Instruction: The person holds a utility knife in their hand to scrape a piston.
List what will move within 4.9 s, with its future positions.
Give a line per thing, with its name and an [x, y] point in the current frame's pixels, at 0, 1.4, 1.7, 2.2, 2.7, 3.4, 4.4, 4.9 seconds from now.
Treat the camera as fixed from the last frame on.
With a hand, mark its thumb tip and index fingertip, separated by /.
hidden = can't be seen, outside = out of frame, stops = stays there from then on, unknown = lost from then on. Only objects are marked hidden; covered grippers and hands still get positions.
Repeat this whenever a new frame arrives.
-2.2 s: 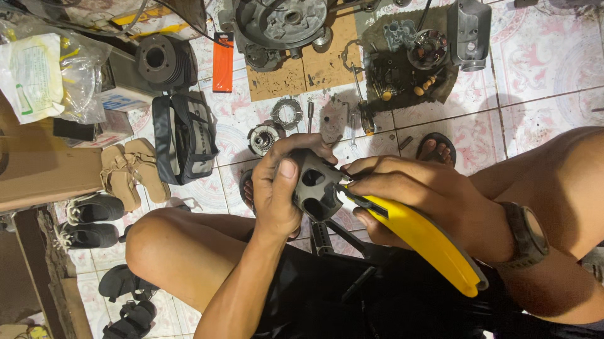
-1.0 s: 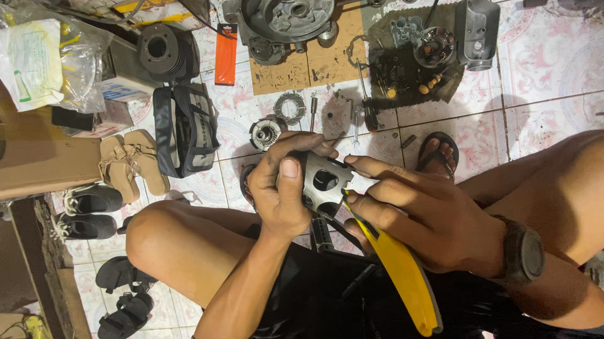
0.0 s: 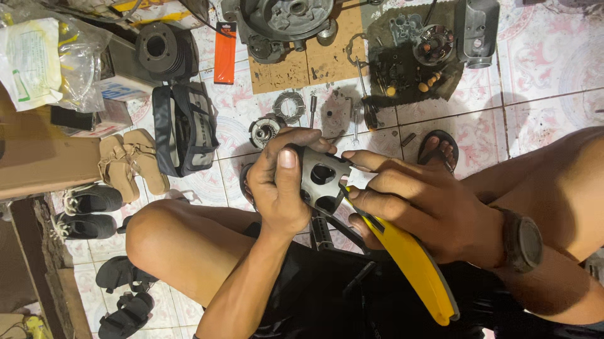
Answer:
yellow utility knife: [408, 252] [402, 244] [402, 243] [404, 242] [411, 245] [414, 237] [417, 232] [408, 241]
right hand: [358, 226]/[357, 203] [352, 219]/[351, 191] [353, 219]/[351, 189] [353, 217]/[353, 189] [360, 219]/[357, 190] [358, 216]/[355, 185] [358, 221]/[363, 183] [354, 222]/[363, 189]

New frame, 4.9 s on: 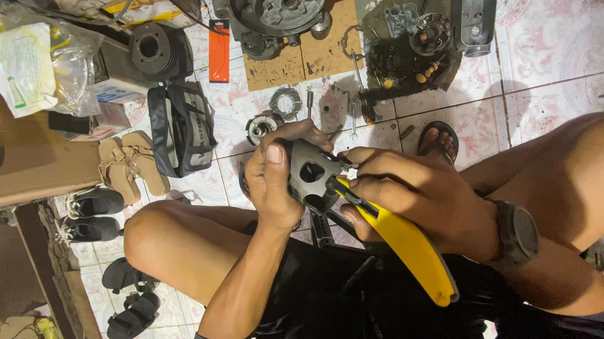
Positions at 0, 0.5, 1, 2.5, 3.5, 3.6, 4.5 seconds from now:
yellow utility knife: [401, 237] [396, 241] [395, 237] [406, 230] [393, 239] [386, 236] [397, 235]
right hand: [347, 220]/[355, 186] [343, 219]/[352, 188] [340, 219]/[350, 187] [349, 214]/[349, 184] [339, 212]/[352, 187] [338, 210]/[347, 181] [344, 215]/[353, 186]

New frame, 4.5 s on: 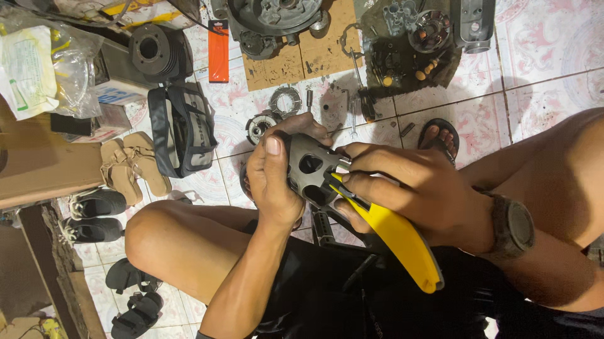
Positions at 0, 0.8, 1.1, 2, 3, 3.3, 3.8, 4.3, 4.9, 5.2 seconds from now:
gray metal piston: [311, 167] [311, 164] [310, 164] [311, 162] [314, 168] [315, 171] [312, 175] [307, 174] [306, 178] [306, 179]
yellow utility knife: [394, 232] [385, 240] [386, 239] [384, 235] [395, 238] [397, 239] [466, 231] [420, 249] [398, 255] [398, 256]
left hand: [274, 141]/[307, 122] [272, 139]/[306, 120] [273, 139]/[307, 121] [273, 135]/[308, 119] [275, 144]/[310, 120] [275, 149]/[309, 123] [272, 147]/[314, 119] [269, 149]/[306, 120] [270, 152]/[298, 149] [268, 153]/[297, 150]
right hand: [340, 213]/[348, 184] [338, 211]/[347, 182] [338, 210]/[349, 186] [335, 210]/[351, 183] [342, 215]/[352, 187] [340, 217]/[353, 189] [387, 216]/[394, 185] [359, 228]/[364, 203] [345, 225]/[349, 204] [345, 228]/[347, 207]

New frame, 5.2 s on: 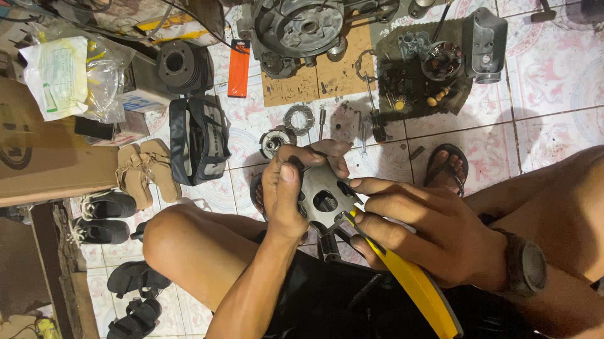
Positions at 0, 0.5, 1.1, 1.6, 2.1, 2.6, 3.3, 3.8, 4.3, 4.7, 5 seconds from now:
gray metal piston: [325, 196] [325, 200] [322, 199] [319, 201] [318, 206] [318, 207] [319, 204] [320, 199] [320, 197] stops
yellow utility knife: [411, 275] [413, 277] [410, 283] [403, 286] [397, 294] [395, 297] [394, 295] [396, 289] [394, 286] [393, 283] [390, 278]
left hand: [292, 169]/[318, 168] [293, 172]/[318, 172] [288, 168]/[318, 170] [286, 170]/[319, 177] [280, 173]/[320, 179] [275, 178]/[315, 181] [276, 171]/[316, 173] [279, 165]/[320, 169] [279, 160]/[322, 165] [279, 157]/[325, 161] [280, 156]/[326, 159]
right hand: [360, 245]/[363, 224] [364, 252]/[361, 225] [366, 256]/[360, 229] [360, 257]/[360, 232] [354, 265]/[357, 240] [353, 269]/[356, 246] [349, 265]/[357, 241] [351, 258]/[356, 232] [351, 256]/[357, 233] [349, 255]/[355, 225] [342, 249]/[352, 222]

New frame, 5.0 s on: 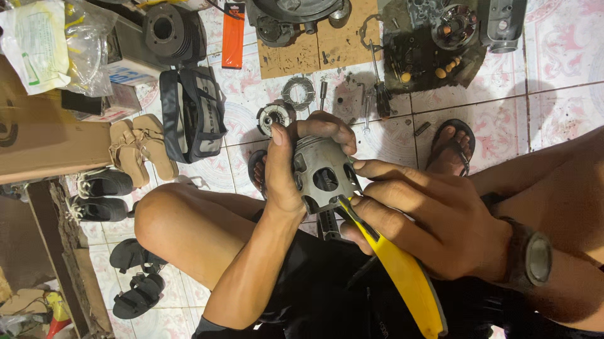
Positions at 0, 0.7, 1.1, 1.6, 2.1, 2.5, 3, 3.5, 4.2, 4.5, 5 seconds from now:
yellow utility knife: [398, 266] [400, 270] [399, 266] [399, 271] [400, 269] [399, 271] [403, 272] [405, 271] [408, 276] stops
left hand: [278, 132]/[329, 135] [281, 136]/[333, 139] [283, 134]/[335, 137] [283, 136]/[339, 139] [280, 137]/[335, 140] [278, 138]/[335, 140] [277, 140]/[336, 142] stops

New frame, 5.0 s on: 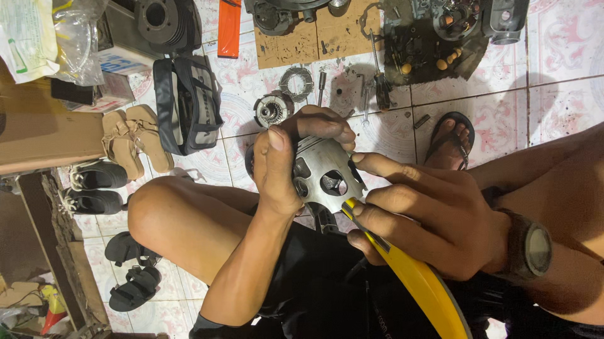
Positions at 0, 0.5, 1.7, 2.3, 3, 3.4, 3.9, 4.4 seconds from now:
gray metal piston: [327, 174] [326, 175] [329, 168] [324, 171] [319, 189] [317, 194] [320, 194] [320, 189]
yellow utility knife: [413, 271] [415, 272] [403, 256] [413, 268] [395, 295] [390, 298] [388, 290] [386, 285]
left hand: [278, 133]/[338, 135] [276, 135]/[337, 137] [280, 125]/[334, 130] [276, 124]/[339, 132] [298, 109]/[368, 166] [304, 118]/[372, 180] [303, 117]/[374, 175] [306, 109]/[373, 169]
right hand: [357, 235]/[358, 209] [359, 239]/[358, 213] [346, 224]/[355, 196] [357, 233]/[360, 206] [346, 262]/[355, 242] [343, 263]/[349, 241] [344, 258]/[347, 240] [341, 254]/[350, 234]

